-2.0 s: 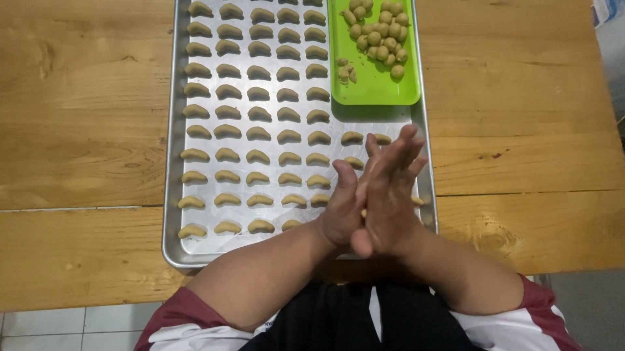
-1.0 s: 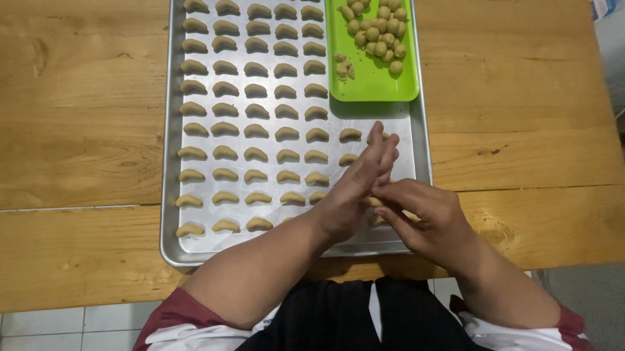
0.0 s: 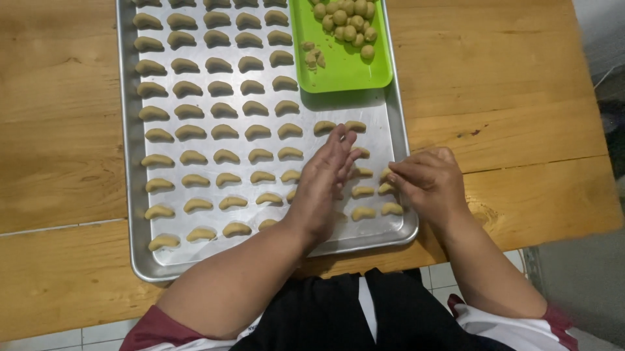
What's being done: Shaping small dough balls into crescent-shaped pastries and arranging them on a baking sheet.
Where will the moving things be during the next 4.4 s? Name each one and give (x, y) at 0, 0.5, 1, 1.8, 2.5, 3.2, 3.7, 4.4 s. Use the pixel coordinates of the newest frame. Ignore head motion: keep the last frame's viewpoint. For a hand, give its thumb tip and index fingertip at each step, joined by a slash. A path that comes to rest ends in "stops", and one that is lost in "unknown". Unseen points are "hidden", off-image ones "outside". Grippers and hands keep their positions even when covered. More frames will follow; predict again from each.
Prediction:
small dough piece: (367, 52) (367, 52) (367, 52) (365, 50) (323, 167) hidden hidden (343, 187)
left hand: (336, 144)/(341, 126) (333, 143)/(343, 132) (328, 141)/(339, 127) (314, 131)/(328, 121) (301, 122)/(332, 116) (272, 163)/(343, 110) (312, 150)/(381, 118) (287, 135)/(369, 133)
right hand: (387, 176)/(388, 167) (387, 174)/(390, 156) (389, 191)/(393, 183) (365, 63)/(375, 50) (322, 187)/(321, 165) (300, 239)/(326, 135) (323, 215)/(380, 96) (340, 214)/(357, 113)

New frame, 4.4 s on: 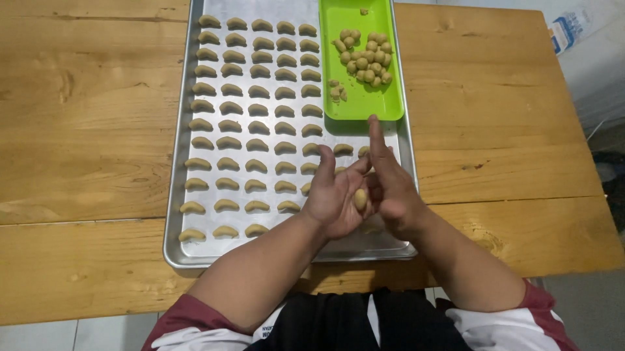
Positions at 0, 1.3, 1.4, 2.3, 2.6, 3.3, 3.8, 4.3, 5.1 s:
left hand: (316, 151)/(385, 156) (335, 229)/(370, 135) (321, 154)/(367, 176) (314, 160)/(373, 148) (341, 180)/(393, 156) (347, 170)/(404, 153) (340, 177)/(403, 144) (339, 175)/(395, 157) (335, 171)/(398, 159)
right hand: (358, 219)/(377, 137) (344, 230)/(359, 145) (329, 287)/(339, 182) (338, 257)/(362, 169) (332, 265)/(363, 160) (354, 226)/(408, 132) (329, 248)/(384, 157) (314, 266)/(359, 160) (359, 222)/(407, 131)

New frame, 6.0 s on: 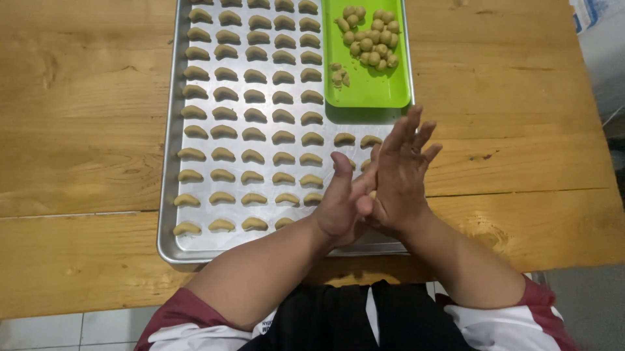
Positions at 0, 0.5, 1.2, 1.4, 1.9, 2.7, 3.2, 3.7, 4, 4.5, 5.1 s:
small dough piece: hidden hidden hidden hidden hidden (372, 188) (351, 199) (358, 191) hidden hidden hidden
left hand: (327, 155)/(391, 147) (323, 144)/(401, 139) (317, 150)/(388, 119) (335, 158)/(400, 153) (324, 145)/(389, 146) (324, 140)/(366, 136) (333, 141)/(379, 139) (337, 141)/(380, 141) (332, 143)/(399, 152) (327, 163)/(400, 138) (328, 164)/(404, 145)
right hand: (354, 212)/(401, 121) (345, 213)/(388, 119) (355, 212)/(382, 129) (318, 271)/(352, 154) (322, 268)/(352, 165) (381, 184)/(366, 175) (347, 211)/(346, 190) (368, 204)/(365, 172) (327, 272)/(326, 175) (358, 225)/(384, 144) (316, 275)/(362, 168)

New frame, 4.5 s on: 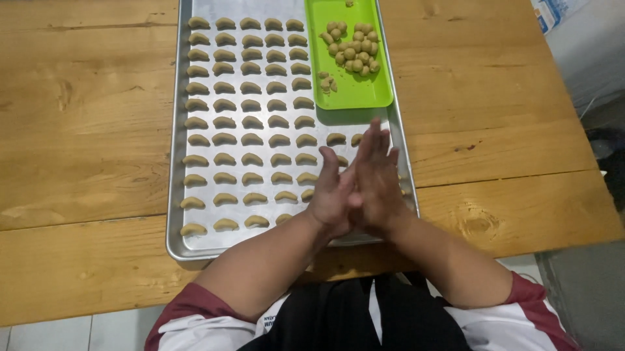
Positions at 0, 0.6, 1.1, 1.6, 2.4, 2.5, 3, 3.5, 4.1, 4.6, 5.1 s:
small dough piece: hidden hidden hidden hidden hidden hidden (351, 188) (371, 171) (392, 153) (385, 160) (387, 158)
left hand: (316, 154)/(381, 129) (317, 154)/(385, 134) (309, 149)/(383, 134) (314, 158)/(383, 139) (313, 159)/(375, 131) (316, 164)/(370, 135) (299, 149)/(365, 135) (378, 173)/(379, 139) (347, 145)/(343, 126) (323, 130)/(333, 114) (208, 137)/(190, 122)
right hand: (350, 210)/(367, 135) (313, 259)/(347, 156) (333, 222)/(361, 141) (359, 204)/(394, 119) (346, 198)/(388, 114) (347, 197)/(387, 113) (351, 204)/(362, 161) (368, 195)/(364, 201) (396, 156)/(397, 143) (390, 166)/(389, 150) (402, 152)/(413, 133)

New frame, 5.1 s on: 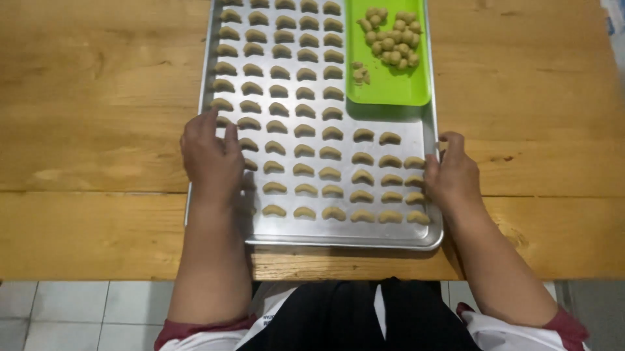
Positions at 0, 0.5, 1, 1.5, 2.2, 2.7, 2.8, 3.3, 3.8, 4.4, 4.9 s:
small dough piece: (394, 58) (394, 58) (394, 58) (394, 58) (394, 58) (394, 58) (394, 58) (394, 58) (386, 53) (335, 182) hidden
left hand: (233, 126)/(216, 110) (263, 151)/(251, 134) (283, 148)/(274, 131) (295, 154)/(278, 136) (331, 133)/(320, 107) (335, 133)/(322, 109) (339, 135)/(324, 109) (342, 138)/(332, 109) (337, 133)/(329, 106) (296, 121)/(368, 128) (306, 275)/(358, 151)
right hand: (430, 158)/(444, 139) (425, 159)/(438, 140) (418, 160)/(425, 143) (392, 170)/(391, 160) (359, 165)/(361, 157) (385, 145)/(383, 135) (395, 137)/(395, 128) (392, 133)/(395, 120) (389, 59)/(390, 52) (346, 196)/(339, 139) (333, 228)/(381, 129)

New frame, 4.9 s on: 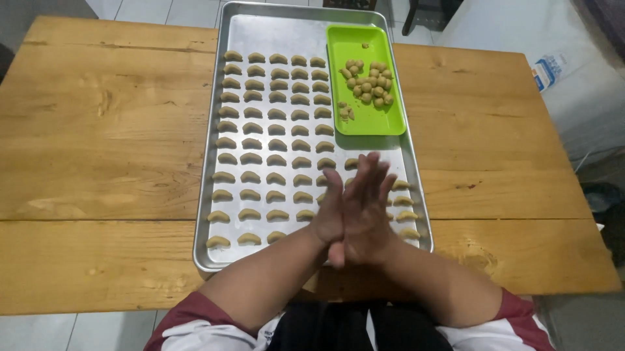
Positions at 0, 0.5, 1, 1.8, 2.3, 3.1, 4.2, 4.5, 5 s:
left hand: (323, 277)/(361, 165) (309, 177)/(365, 155) (331, 182)/(385, 155) (317, 162)/(384, 165) (312, 163)/(362, 161) (322, 160)/(362, 159) (317, 180)/(376, 164) (340, 195)/(389, 159) (322, 178)/(377, 165)
right hand: (341, 238)/(376, 150) (346, 226)/(357, 150) (319, 286)/(357, 179) (338, 214)/(352, 155) (345, 217)/(339, 208) (352, 222)/(348, 193) (337, 266)/(365, 174) (322, 292)/(356, 189) (335, 243)/(375, 171)

